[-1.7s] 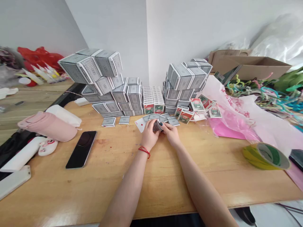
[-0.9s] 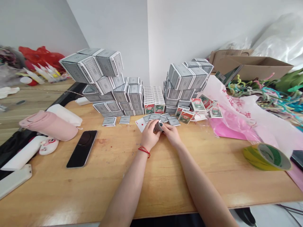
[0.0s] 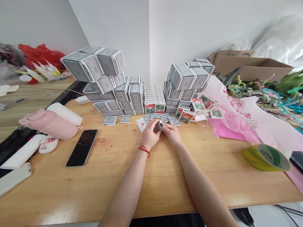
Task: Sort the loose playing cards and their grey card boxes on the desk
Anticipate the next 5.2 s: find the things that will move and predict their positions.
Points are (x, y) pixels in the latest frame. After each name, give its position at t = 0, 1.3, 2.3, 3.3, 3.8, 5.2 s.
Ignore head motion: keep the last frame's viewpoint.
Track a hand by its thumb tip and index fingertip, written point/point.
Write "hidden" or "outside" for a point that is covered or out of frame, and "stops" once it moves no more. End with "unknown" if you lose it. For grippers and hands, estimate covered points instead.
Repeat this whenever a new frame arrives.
left hand: (158, 131)/(161, 120) (159, 132)/(163, 122) (157, 131)/(161, 119) (158, 132)/(163, 121) (157, 125)/(155, 122) (162, 128)/(160, 136)
right hand: (162, 126)/(159, 122) (163, 126)/(160, 125) (162, 126)/(162, 131) (159, 128)/(161, 128) (159, 127)/(159, 127) (165, 123)/(167, 131)

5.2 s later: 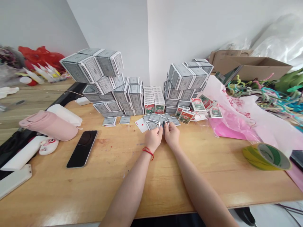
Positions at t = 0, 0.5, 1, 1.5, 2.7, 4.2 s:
folded grey-backed playing card: (161, 127) (164, 126) (159, 129) (159, 130) (154, 126) (153, 126)
left hand: (162, 128)/(160, 137) (164, 129)/(161, 137) (157, 125)/(157, 127) (156, 124)/(155, 135) (157, 129)/(154, 121) (155, 130)/(148, 122)
right hand: (165, 124)/(167, 131) (169, 123)/(167, 127) (163, 125)/(162, 131) (163, 125)/(165, 134) (168, 124)/(169, 121) (164, 128)/(161, 126)

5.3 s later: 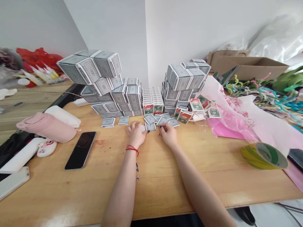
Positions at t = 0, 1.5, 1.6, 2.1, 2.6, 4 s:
red diamond playing card: (143, 128) (152, 131) (153, 131) (155, 127) (155, 127) (158, 124)
left hand: (146, 131)/(142, 123) (149, 123)/(149, 129) (151, 124)/(151, 130) (147, 128)/(145, 118) (150, 130)/(149, 122) (156, 132)/(151, 119)
right hand: (162, 128)/(160, 127) (153, 132)/(155, 131) (154, 131)/(156, 132) (158, 126)/(160, 130) (159, 125)/(159, 129) (162, 123)/(164, 126)

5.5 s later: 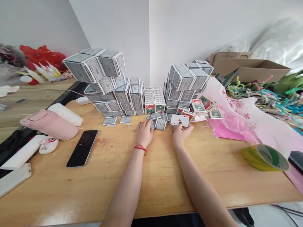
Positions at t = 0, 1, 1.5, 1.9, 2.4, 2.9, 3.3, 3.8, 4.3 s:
red diamond playing card: (179, 120) (165, 131) (165, 131) (163, 130) (161, 133) (153, 138) stops
red and green card box: (188, 115) (188, 115) (185, 117) (183, 116) (182, 119) (162, 126) stops
grey-backed card square: (178, 125) (178, 125) (178, 125) (174, 128) (172, 136) (167, 142) stops
grey-backed card square: (152, 124) (138, 123) stops
left hand: (153, 128)/(153, 120) (154, 128)/(153, 121) (147, 123)/(148, 121) (164, 137)/(161, 127) (156, 128)/(157, 127) (155, 126)/(156, 119) stops
right hand: (181, 124)/(185, 123) (179, 124)/(182, 120) (182, 121)/(190, 118) (181, 122)/(182, 122) (184, 119)/(184, 117) (162, 128)/(165, 125) (163, 127)/(161, 124) (166, 125)/(163, 122) (165, 125)/(163, 121)

